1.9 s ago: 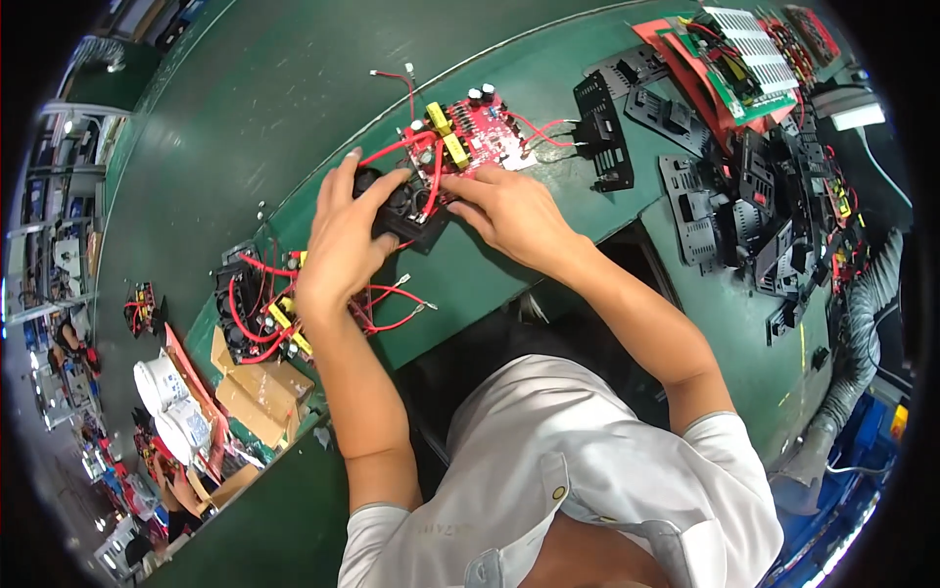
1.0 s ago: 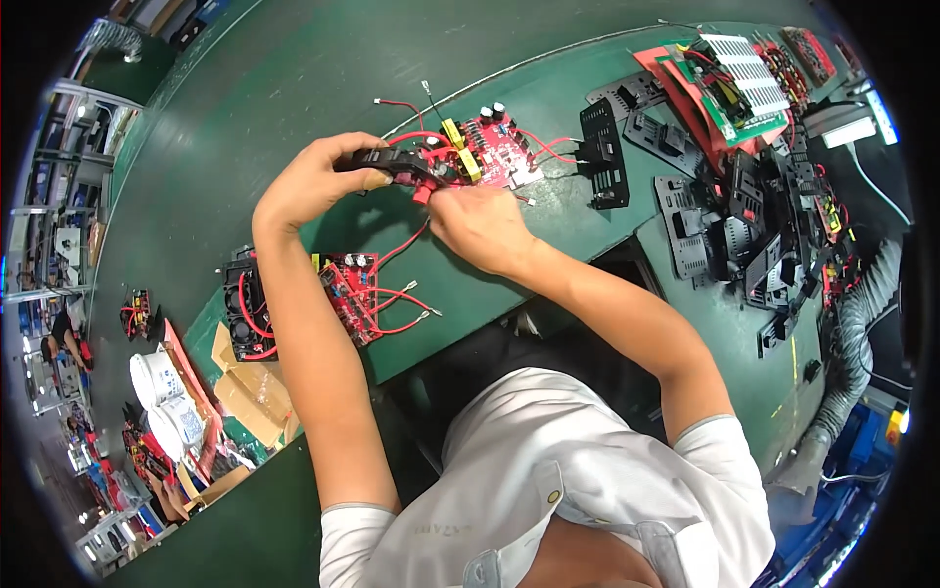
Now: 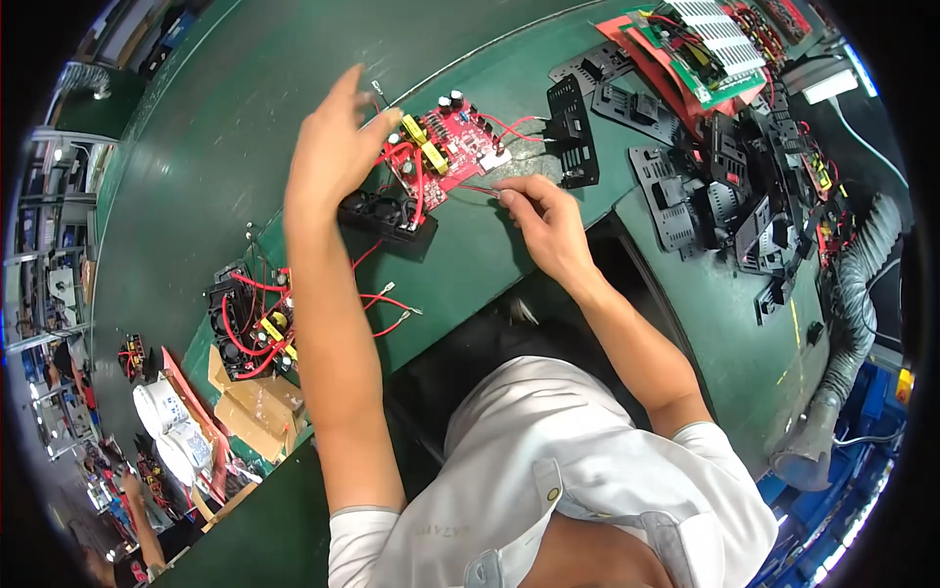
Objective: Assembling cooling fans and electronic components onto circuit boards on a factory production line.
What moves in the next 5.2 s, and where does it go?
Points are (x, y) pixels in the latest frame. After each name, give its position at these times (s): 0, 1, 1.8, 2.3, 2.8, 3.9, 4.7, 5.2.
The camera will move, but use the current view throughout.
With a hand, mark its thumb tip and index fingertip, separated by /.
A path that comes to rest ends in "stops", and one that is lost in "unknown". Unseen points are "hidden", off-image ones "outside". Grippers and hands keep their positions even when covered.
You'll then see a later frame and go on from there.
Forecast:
black vented end panel: (571, 132) (571, 132) (515, 107) (515, 109) (508, 106) (526, 104) (484, 111) (491, 107)
left hand: (384, 113)/(361, 76) (483, 152)/(483, 141) (493, 165)/(500, 151) (495, 165)/(499, 151) (499, 166)/(501, 145) (484, 156)/(480, 139) (488, 163)/(486, 149) (485, 164)/(482, 151)
right hand: (503, 195)/(497, 188) (544, 131)/(568, 101) (534, 160)/(528, 142) (528, 162)/(523, 141) (525, 157)/(527, 130) (494, 150)/(501, 144) (519, 157)/(512, 128) (513, 163)/(512, 128)

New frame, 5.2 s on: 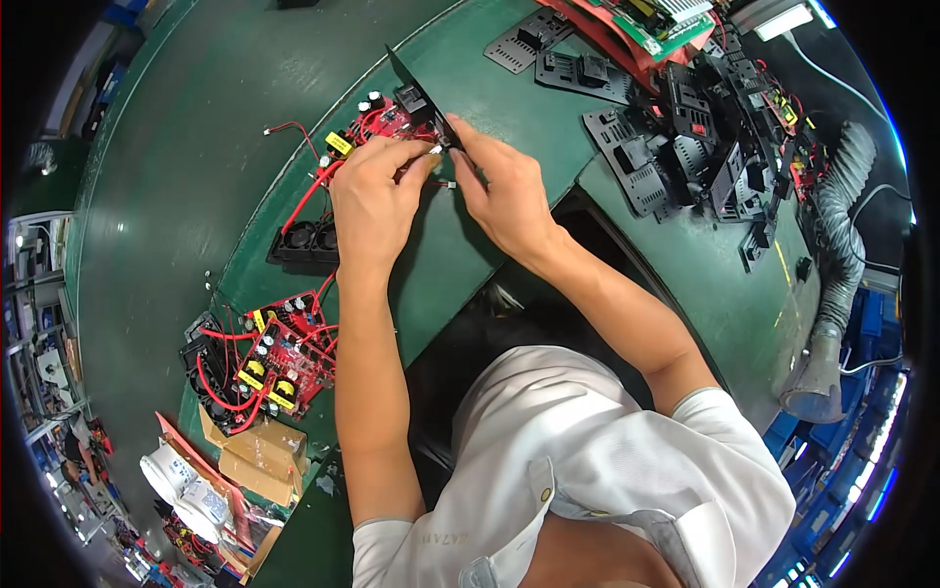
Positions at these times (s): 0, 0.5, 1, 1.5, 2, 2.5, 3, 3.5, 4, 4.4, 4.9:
red circuit board with wires: (370, 129) (370, 129) (370, 129) (344, 112) (158, 365) stops
black dual cooling fan unit: (305, 244) (305, 244) (316, 249) (203, 146) (139, 310) stops
black vented end panel: (423, 100) (425, 111) (432, 121) (376, 132) (156, 209) stops
red circuit board with wires: hidden hidden hidden outside outside (282, 7) (285, 44) (438, 165) (422, 156) (384, 145) (422, 162)
black dual cooling fan unit: hidden hidden (263, 9) (263, 9) (263, 9) (230, 52) (157, 42) (291, 230) stops
black vented end panel: (526, 40) (526, 40) (526, 40) (526, 40) (526, 40) (526, 40) (513, 49) (550, 73) (516, 112) (467, 119) (558, 102)
left hand: (429, 161)/(424, 148) (392, 183)/(363, 153) (302, 225)/(249, 191) (191, 145)/(156, 109) (133, 185)/(102, 177) (224, 50)/(208, 54) (185, 27)/(186, 16) (305, 201)/(255, 183) (391, 190)/(390, 148) (474, 159)/(466, 110) (432, 135)/(397, 85)
right hand: (459, 154)/(451, 117) (464, 168)/(457, 130) (640, 66)/(618, 42) (637, 46)/(606, 21) (526, 231)/(493, 191) (493, 260)/(395, 220) (526, 44)/(529, 23) (549, 100)/(549, 37) (531, 134)/(520, 86) (504, 165)/(490, 94) (576, 119)/(570, 110)

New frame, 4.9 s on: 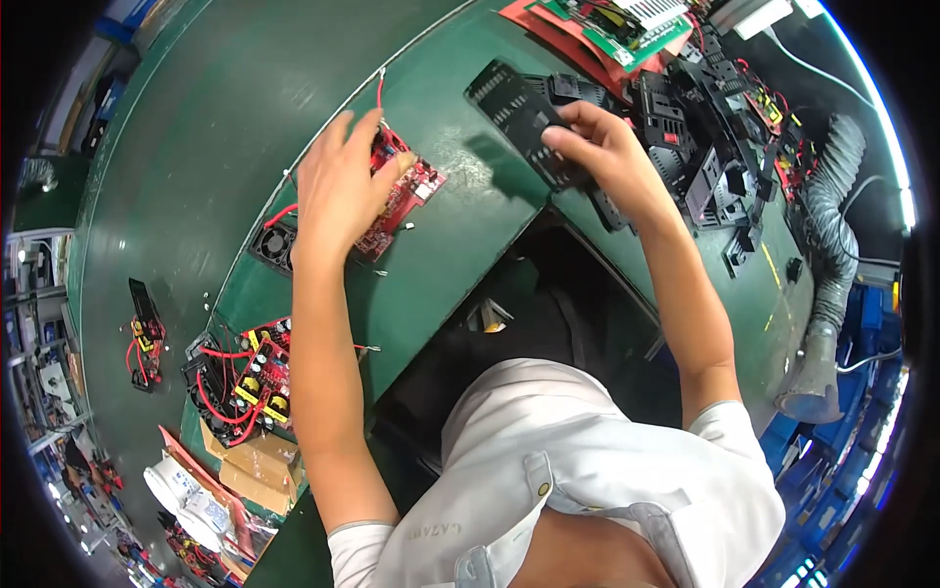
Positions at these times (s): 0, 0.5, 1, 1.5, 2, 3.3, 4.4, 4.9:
red circuit board with wires: (397, 191) (398, 203) (411, 167) stops
black vented end panel: (526, 123) (541, 118) (468, 104) (487, 111) (488, 117) (480, 115) (473, 115) (472, 117)
left hand: (409, 162)/(375, 116) (381, 161)/(355, 113) (407, 149)/(384, 128) (404, 121)/(402, 103) (436, 129)/(439, 115) (371, 81)/(361, 59) (366, 80)/(367, 68) (440, 164)/(441, 152)
right hand: (544, 140)/(540, 130) (549, 124)/(525, 111) (472, 103)/(451, 103) (484, 107)/(470, 103) (483, 122)/(458, 108) (466, 134)/(459, 112) (460, 127)/(449, 117) (461, 129)/(443, 119)

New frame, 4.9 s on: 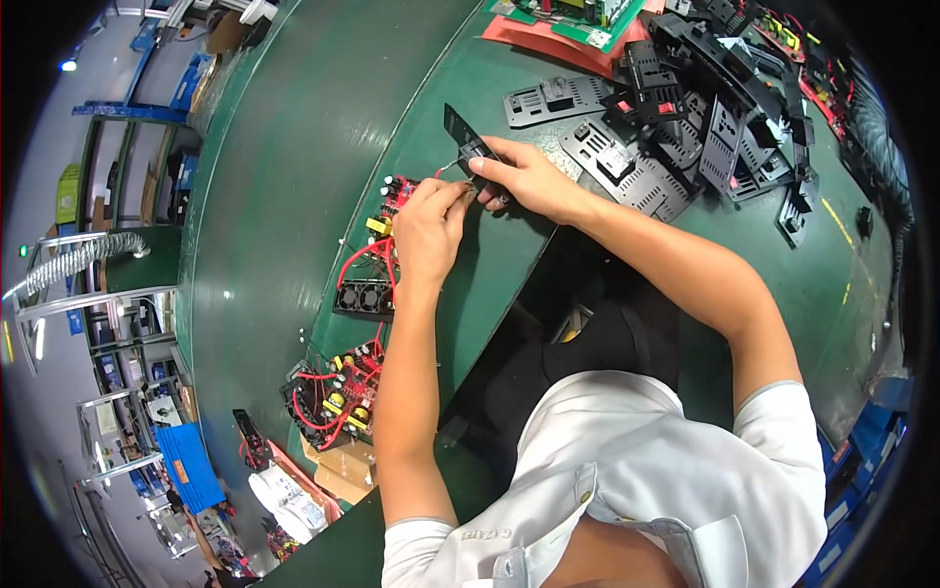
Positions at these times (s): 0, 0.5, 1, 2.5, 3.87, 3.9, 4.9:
black vented end panel: (472, 150) (465, 149) (462, 149) (469, 157) (473, 137) (471, 135) (495, 146)
left hand: (465, 195)/(464, 184) (460, 191)/(457, 182) (447, 188)/(447, 173) (459, 192)/(453, 190) (508, 365)/(496, 360) (524, 355)/(524, 352) (491, 371)/(502, 361)
right hand: (470, 161)/(460, 153) (466, 168)/(462, 140) (459, 165)/(455, 138) (463, 182)/(469, 138) (464, 151)/(463, 142) (464, 152)/(462, 142) (490, 141)/(491, 144)

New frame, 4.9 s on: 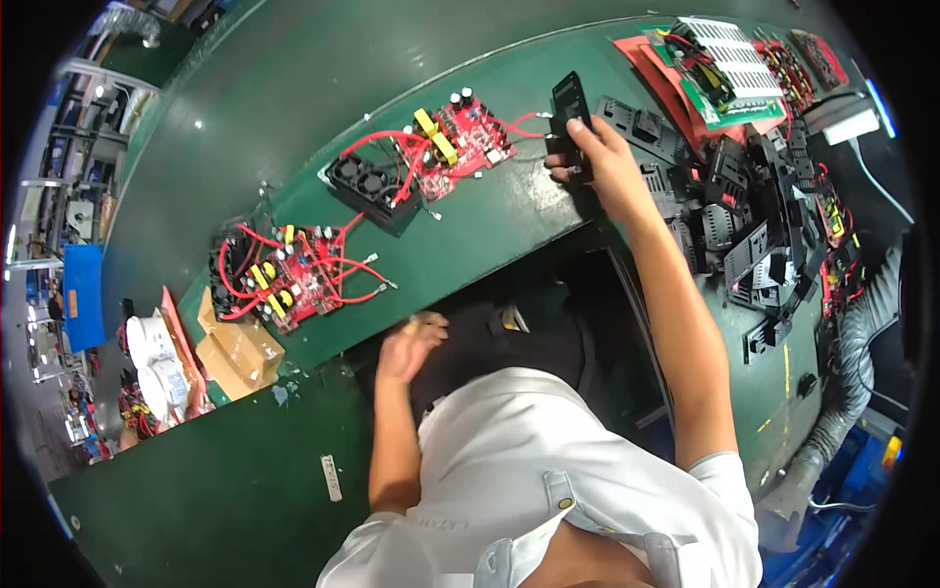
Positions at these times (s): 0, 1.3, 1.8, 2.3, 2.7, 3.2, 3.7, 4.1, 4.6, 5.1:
black dual cooling fan unit: (373, 190) (389, 194) (362, 165) (366, 174) stops
black vented end panel: (571, 126) (570, 127) (570, 127) (570, 127) (570, 127) (570, 127) (570, 127) (570, 127) (570, 127) (533, 112)
left hand: (422, 320)/(436, 317) (374, 167)/(319, 141) (382, 170)/(318, 135) (420, 142)/(404, 95) (466, 109)/(480, 107) (506, 163)/(517, 146) (499, 178)/(504, 164) (506, 176)/(515, 164) (533, 182)/(531, 179) (519, 166)/(524, 153)
right hand: (571, 120)/(563, 123) (405, 116)/(401, 106) (381, 137)/(385, 133) (477, 102)/(482, 99) (442, 227)/(453, 195) (528, 160)/(522, 162) (520, 174)/(516, 180) (522, 172)/(516, 182) (597, 169)/(622, 144) (556, 149)/(547, 134)

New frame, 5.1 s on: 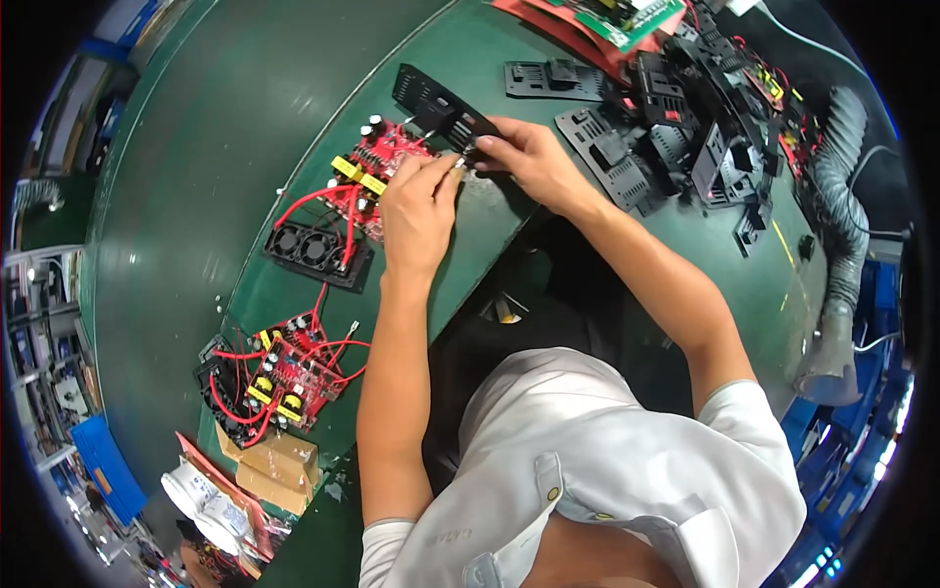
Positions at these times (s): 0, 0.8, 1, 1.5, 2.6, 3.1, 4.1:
black vented end panel: (444, 112) (442, 114) (436, 112) (513, 71) (486, 77) (491, 72) (445, 97)
left hand: (454, 171)/(453, 156) (456, 172)/(454, 160) (466, 171)/(462, 163) (493, 132)/(456, 102) (487, 144)/(487, 153) (493, 141)/(491, 150) (441, 178)/(434, 160)
right hand: (482, 138)/(466, 126) (478, 160)/(470, 129) (481, 161)/(473, 129) (557, 119)/(553, 92) (520, 118)/(515, 112) (524, 112)/(529, 121) (454, 147)/(457, 148)

